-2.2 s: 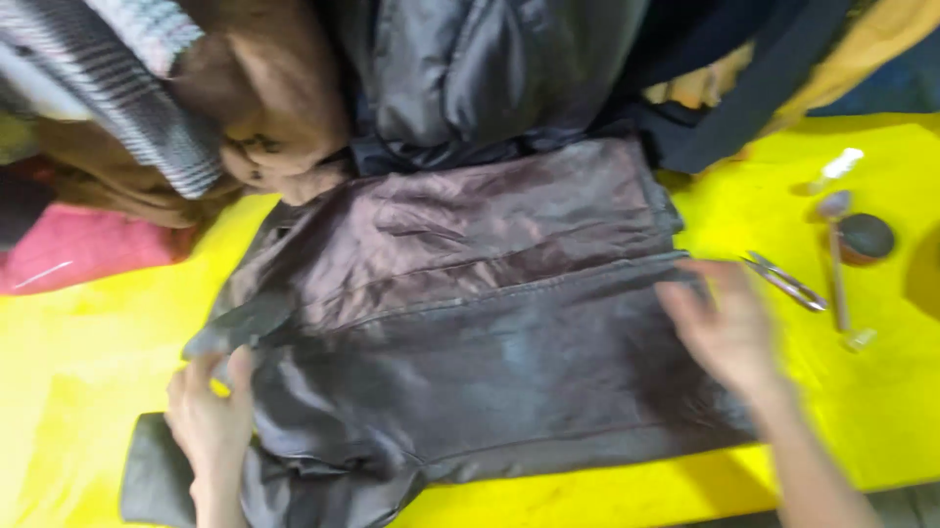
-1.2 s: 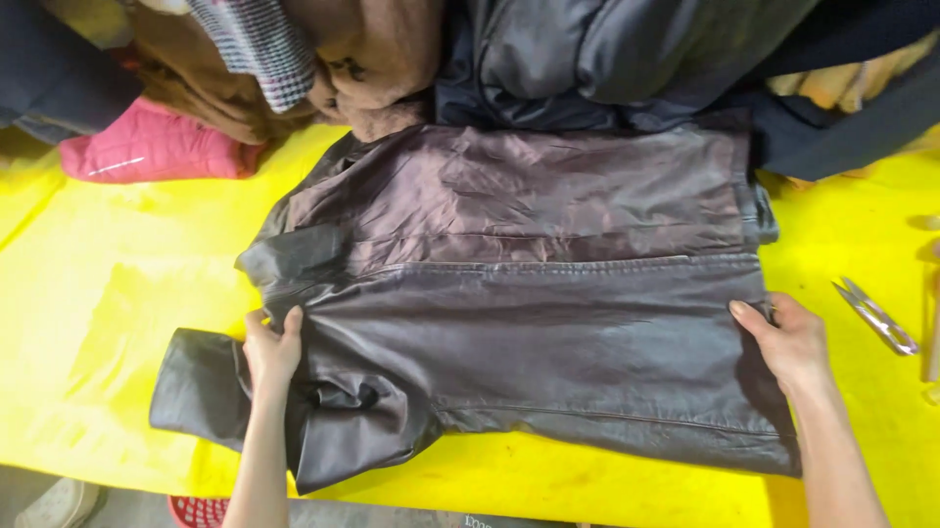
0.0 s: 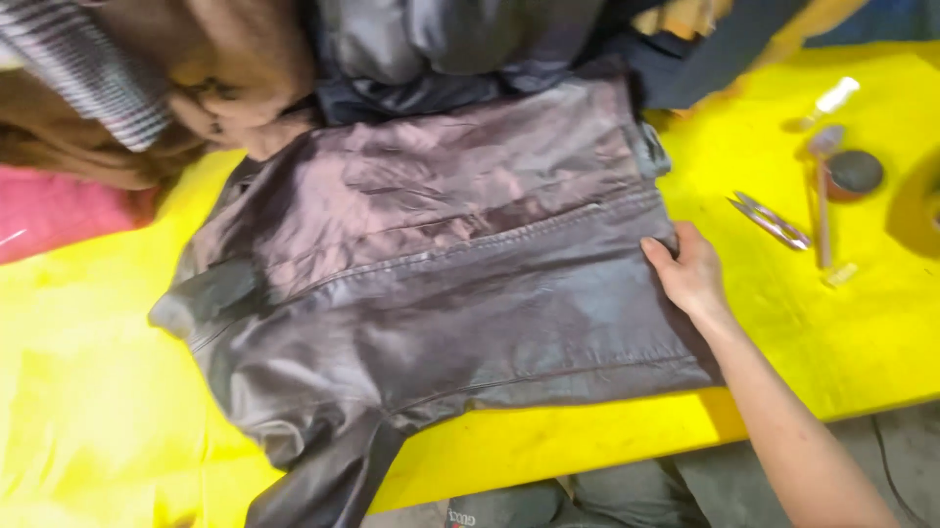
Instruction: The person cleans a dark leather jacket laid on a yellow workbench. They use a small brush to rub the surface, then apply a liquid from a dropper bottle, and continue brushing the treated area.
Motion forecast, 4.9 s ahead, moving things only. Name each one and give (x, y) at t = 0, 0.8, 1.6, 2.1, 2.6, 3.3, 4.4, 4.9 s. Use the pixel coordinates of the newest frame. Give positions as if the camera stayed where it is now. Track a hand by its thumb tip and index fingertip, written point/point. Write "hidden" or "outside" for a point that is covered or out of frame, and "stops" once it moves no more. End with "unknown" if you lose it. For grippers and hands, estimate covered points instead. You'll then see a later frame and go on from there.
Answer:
dark leather jacket: (433, 271) (441, 260) (441, 268) (454, 280) (452, 283) (441, 265) stops
right hand: (648, 239)/(664, 236) (646, 247)/(636, 239) (663, 263)/(644, 251) (663, 264)/(646, 258) (662, 253)/(678, 243) (546, 327)/(543, 276) (546, 395)/(534, 334) (587, 410)/(568, 355)

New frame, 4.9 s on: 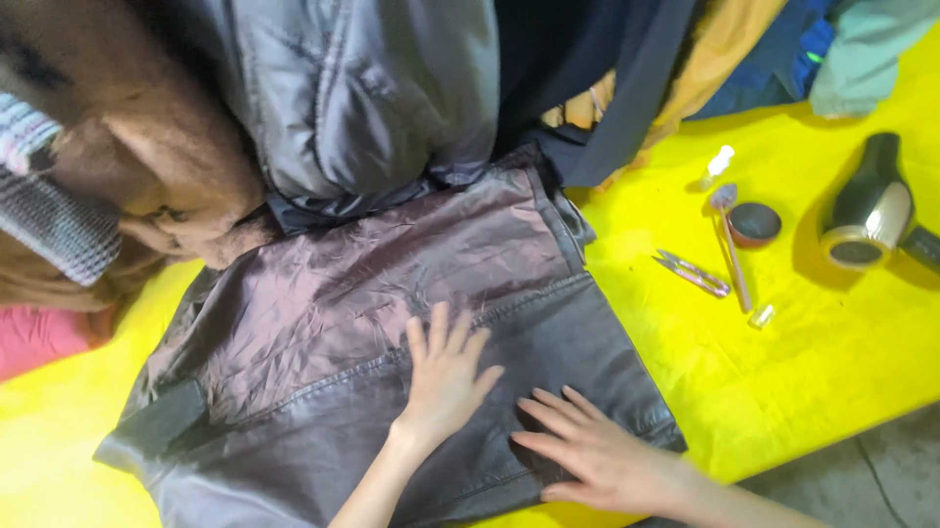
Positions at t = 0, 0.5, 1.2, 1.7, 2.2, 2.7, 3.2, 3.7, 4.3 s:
small wooden-handled brush with fluffy head: (731, 248) (731, 248) (731, 248) (749, 221) (782, 225) (792, 209) (793, 221) (791, 229) (591, 319)
right hand: (539, 490)/(513, 433) (802, 168)/(810, 155) (703, 206)/(725, 190) (740, 188)/(739, 188) (795, 230)/(777, 218) (816, 200)/(807, 193) (813, 210)/(794, 220) (804, 231)/(786, 232) (603, 329)/(588, 339)

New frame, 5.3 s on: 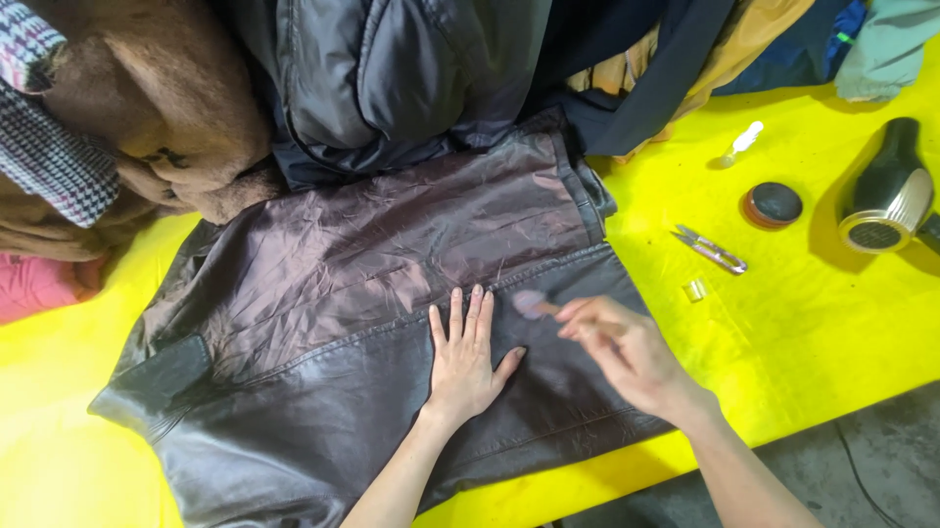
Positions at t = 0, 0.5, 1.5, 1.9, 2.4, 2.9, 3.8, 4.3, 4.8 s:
small wooden-handled brush with fluffy head: (570, 315) (578, 334) (602, 307) (600, 290) (623, 290) (615, 288) (614, 299) stops
right hand: (584, 322)/(570, 338) (590, 326)/(580, 351) (639, 307)/(628, 306) (627, 302)/(610, 304) (653, 298)/(640, 297) (643, 297)/(635, 291) (645, 299)/(636, 306) (644, 288)/(632, 302) (648, 288)/(634, 306)

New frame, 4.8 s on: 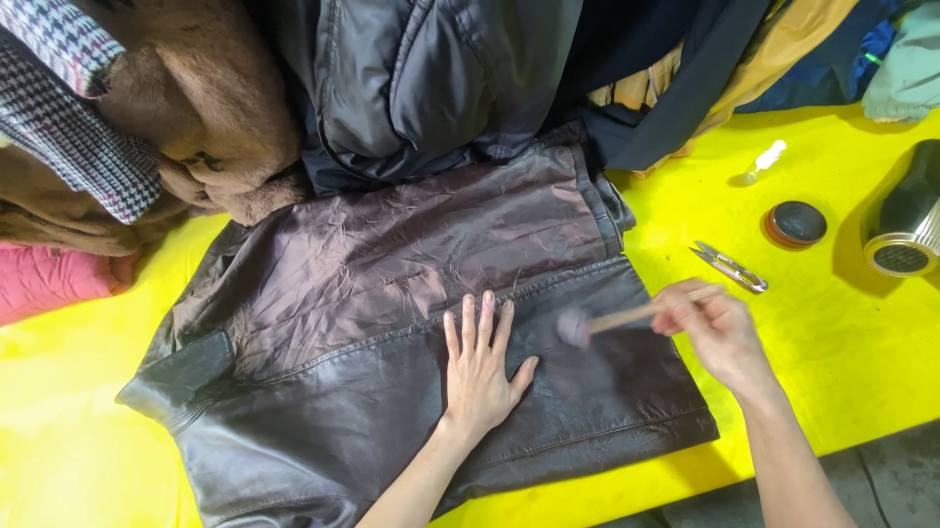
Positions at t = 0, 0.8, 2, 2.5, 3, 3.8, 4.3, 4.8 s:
small wooden-handled brush with fluffy head: (627, 315) (631, 312) (617, 319) (625, 340) (664, 304) (620, 323) (638, 298) (620, 293)
left hand: (536, 358)/(510, 303) (517, 368)/(491, 301) stops
right hand: (667, 301)/(653, 319) (672, 307)/(657, 328) (639, 327)/(624, 347) (659, 334)/(642, 361) (679, 316)/(663, 350) (650, 323)/(632, 355) (667, 306)/(648, 332) (630, 305)/(618, 308)

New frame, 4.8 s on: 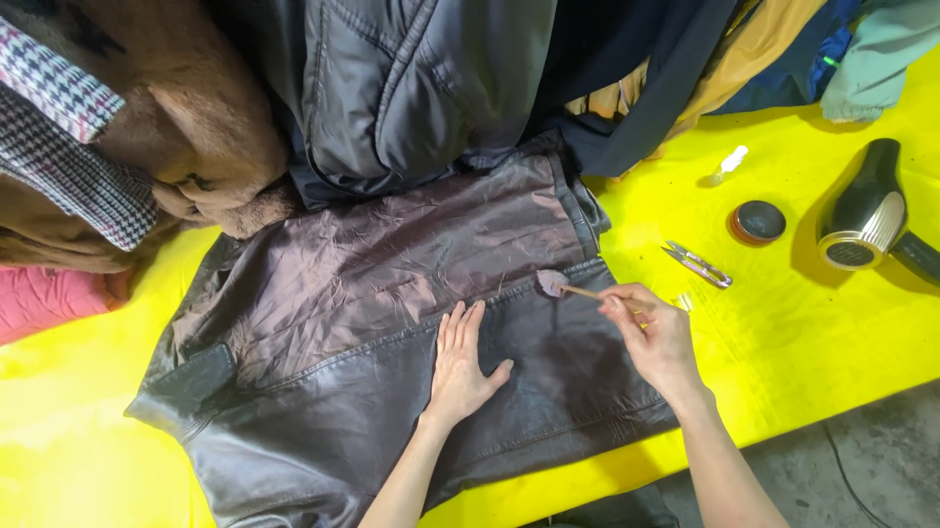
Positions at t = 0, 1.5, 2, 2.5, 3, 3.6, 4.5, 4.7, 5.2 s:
small wooden-handled brush with fluffy head: (595, 295) (622, 303) (582, 309) (591, 306) (606, 292) (613, 300) (603, 298) (587, 312) (574, 316)
left hand: (510, 367)/(482, 304) (527, 376)/(492, 314) stops
right hand: (604, 305)/(593, 308) (645, 301)/(635, 327) (607, 303)/(600, 331) (612, 295)/(603, 319) (624, 288)/(615, 306) (644, 288)/(631, 306) (625, 293)/(616, 318) (612, 300)/(603, 328) (595, 302)/(587, 322)

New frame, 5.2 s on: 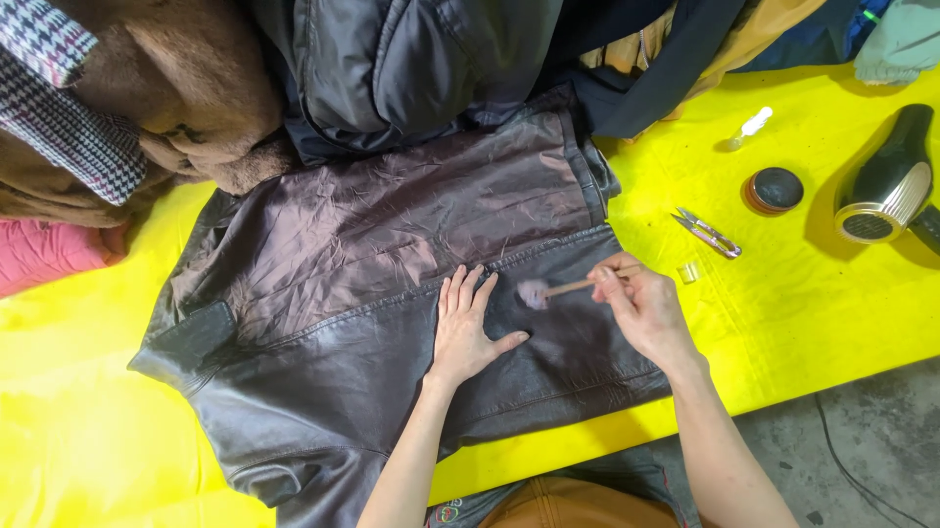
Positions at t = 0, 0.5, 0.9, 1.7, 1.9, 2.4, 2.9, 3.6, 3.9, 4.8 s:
small wooden-handled brush with fluffy head: (579, 285) (613, 277) (592, 276) (586, 285) (624, 266) (604, 288) (586, 268) (614, 275) (592, 260) (571, 266)
right hand: (601, 271)/(592, 291) (637, 269)/(628, 297) (613, 281)/(604, 293) (599, 281)/(595, 305) (638, 264)/(629, 282) (628, 268)/(621, 294) (601, 271)/(590, 284) (627, 272)/(621, 281) (602, 265)/(592, 267) (582, 274)/(571, 272)

